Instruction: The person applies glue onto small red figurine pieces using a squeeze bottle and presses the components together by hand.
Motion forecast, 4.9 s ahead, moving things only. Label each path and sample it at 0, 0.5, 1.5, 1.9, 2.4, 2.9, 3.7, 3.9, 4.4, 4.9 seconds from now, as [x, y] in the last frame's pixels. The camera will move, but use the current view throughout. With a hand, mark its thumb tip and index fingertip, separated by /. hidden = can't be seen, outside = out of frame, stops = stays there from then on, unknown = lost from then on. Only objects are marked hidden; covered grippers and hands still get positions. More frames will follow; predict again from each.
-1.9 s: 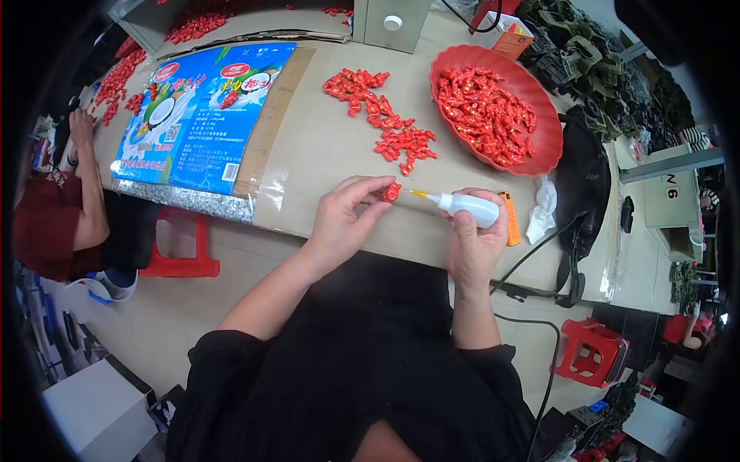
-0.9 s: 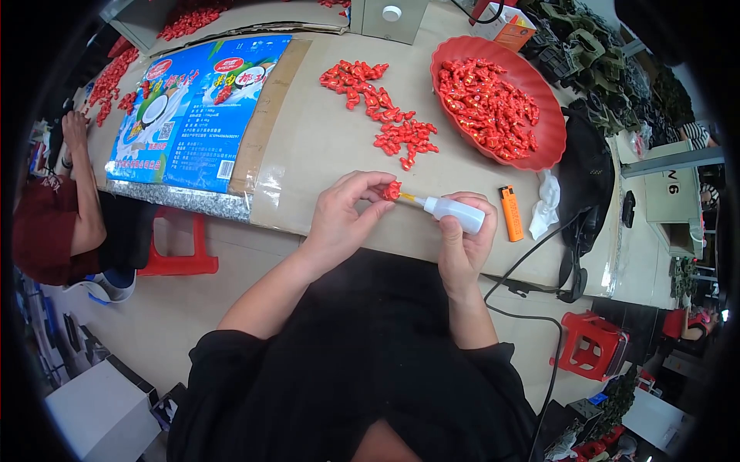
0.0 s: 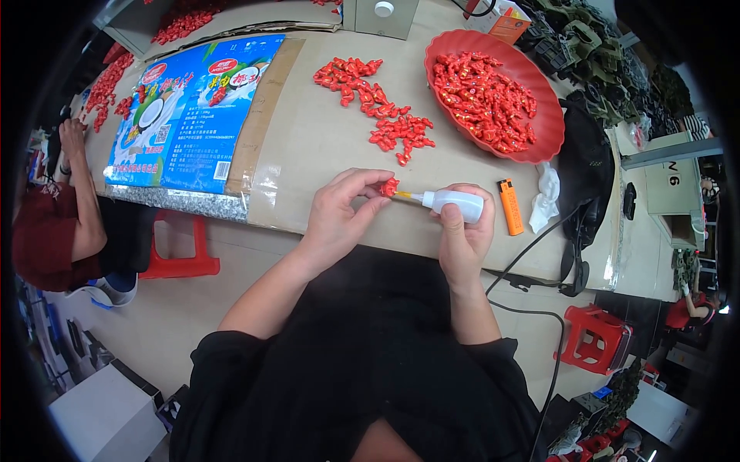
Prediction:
white glue squeeze bottle with yellow nozzle: [454, 204] [456, 207] [453, 209] [451, 209] [460, 209] [478, 187] stops
red figurine body piece: [388, 187] [385, 185] [385, 186] [384, 186] [385, 186] [374, 174] [372, 182] [377, 191] [401, 218] [400, 218]
right hand: [451, 206]/[459, 192] [449, 209]/[462, 195] [443, 212]/[460, 197] [442, 212]/[457, 198] [445, 211]/[463, 197] [463, 195]/[489, 180] [413, 191]/[409, 176] [422, 209]/[411, 200] [440, 211]/[433, 212] [429, 219]/[429, 224]

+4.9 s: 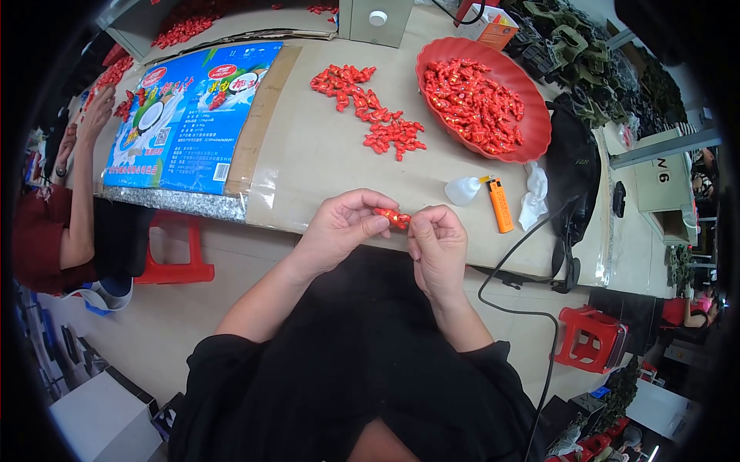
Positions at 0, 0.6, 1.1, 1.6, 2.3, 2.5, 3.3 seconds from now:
right hand: [421, 218]/[421, 223] [418, 217]/[418, 224] [408, 215]/[412, 223] [415, 207]/[408, 209] [406, 219]/[407, 218] [405, 219]/[406, 218] [405, 210]/[404, 209]

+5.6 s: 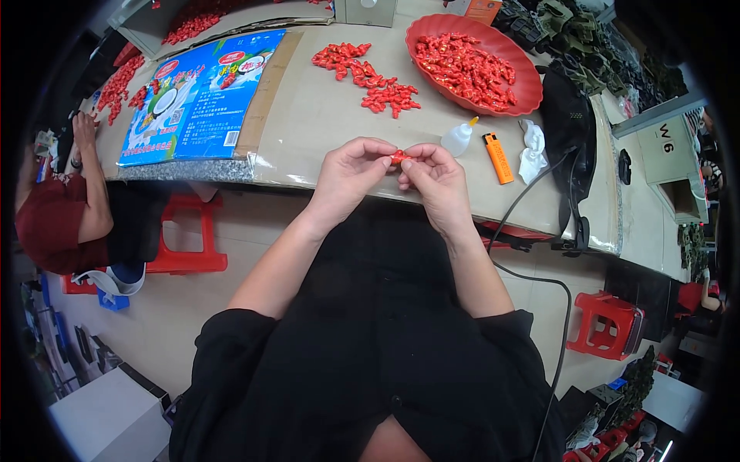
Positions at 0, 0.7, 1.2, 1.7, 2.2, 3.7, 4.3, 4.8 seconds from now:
red figurine body piece: [397, 157] [390, 158] [399, 143] hidden hidden hidden hidden hidden
small red figurine tip piece: [406, 158] [404, 161] [414, 143] hidden hidden hidden hidden hidden
red figurine body piece: hidden hidden hidden hidden [341, 81] [385, 133] stops
left hand: [389, 161]/[395, 149] [388, 168]/[394, 146] [400, 148]/[403, 130] [461, 89]/[462, 83] [331, 87]/[342, 73] [385, 147]/[387, 125] [383, 145]/[391, 129] unknown
right hand: [408, 162]/[409, 155] [406, 170]/[409, 158] [424, 181]/[432, 165] [467, 175]/[475, 166] [456, 156]/[483, 138] [459, 138]/[464, 130] [443, 149]/[452, 140] unknown

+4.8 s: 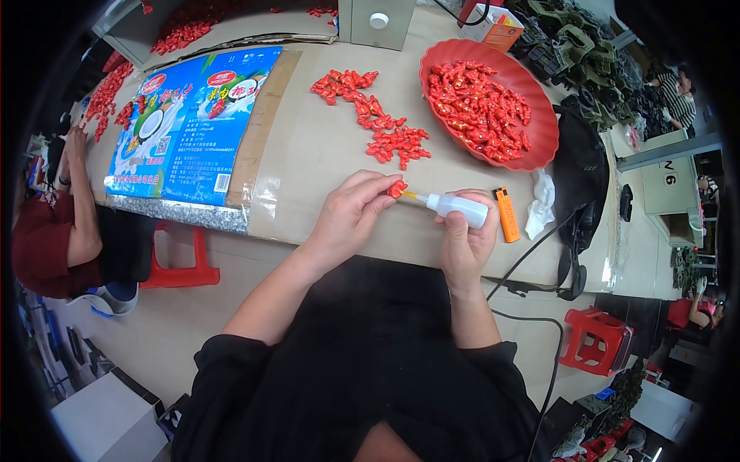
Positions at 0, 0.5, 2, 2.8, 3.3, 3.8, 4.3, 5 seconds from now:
white glue squeeze bottle with yellow nozzle: [459, 208] [458, 207] [455, 212] [472, 189] stops
red figurine body piece: [396, 188] [397, 188] [392, 187] [374, 172] [373, 190] [374, 192] [377, 193] [399, 223]
small red figurine tip piece: hidden hidden hidden hidden hidden [427, 220] [417, 213] [412, 226]

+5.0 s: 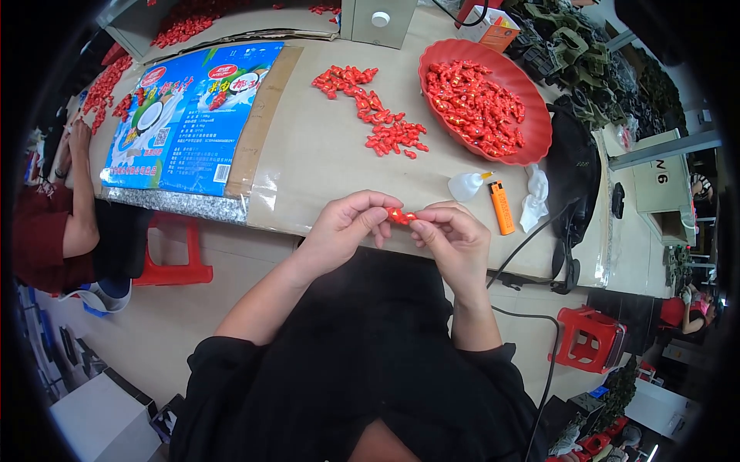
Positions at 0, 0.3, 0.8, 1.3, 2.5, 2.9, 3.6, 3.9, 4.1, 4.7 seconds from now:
red figurine body piece: [397, 215] [395, 217] [395, 220] [392, 217] [395, 207] [388, 202] [386, 203] stops
small red figurine tip piece: [410, 217] [407, 220] [405, 223] [401, 220] [403, 214] [395, 210] [392, 211] stops
right hand: [419, 223]/[419, 215] [413, 228]/[414, 221] [413, 229]/[413, 224] [408, 226]/[407, 221] [410, 207]/[406, 208] [403, 206]/[401, 207] [399, 209]/[397, 210] stops

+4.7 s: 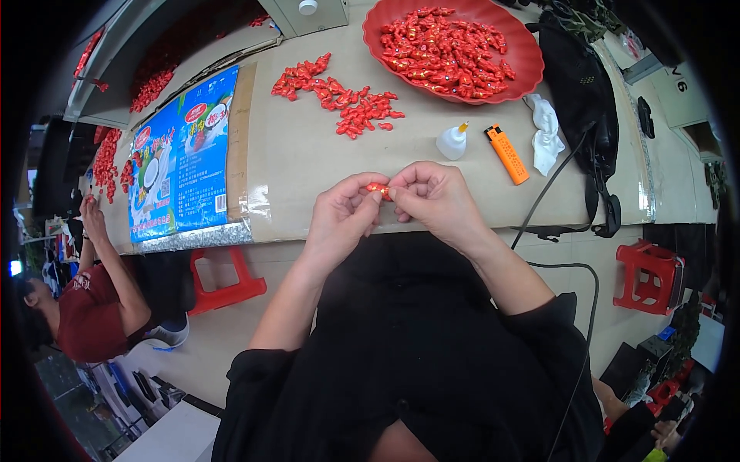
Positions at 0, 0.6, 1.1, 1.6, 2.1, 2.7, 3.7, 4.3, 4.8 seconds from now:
white glue squeeze bottle with yellow nozzle: [452, 142] [452, 142] [452, 142] [452, 142] [452, 142] [453, 140] [431, 155] [444, 162] [434, 171]
red figurine body piece: [377, 189] [373, 187] [376, 187] [374, 189] [414, 154] [404, 151] stops
small red figurine tip piece: [387, 194] [388, 189] [392, 188] [391, 189] [425, 150] stops
red figurine body piece: hidden hidden hidden hidden hidden [293, 100] [375, 176] [373, 162] [375, 163]
left hand: [382, 195]/[389, 183] [373, 192]/[378, 174] [378, 193]/[383, 177] [385, 196]/[388, 182] [422, 160]/[421, 145] [300, 103]/[291, 96] [377, 192]/[379, 161] [371, 177]/[371, 156] [371, 176]/[372, 159]
right hand: [393, 191]/[393, 192] [400, 196]/[399, 184] [400, 194]/[399, 183] [401, 191]/[400, 181] [477, 168]/[491, 158] [454, 152]/[475, 126] [456, 150]/[441, 134] [446, 168]/[452, 147] [432, 178]/[444, 157]

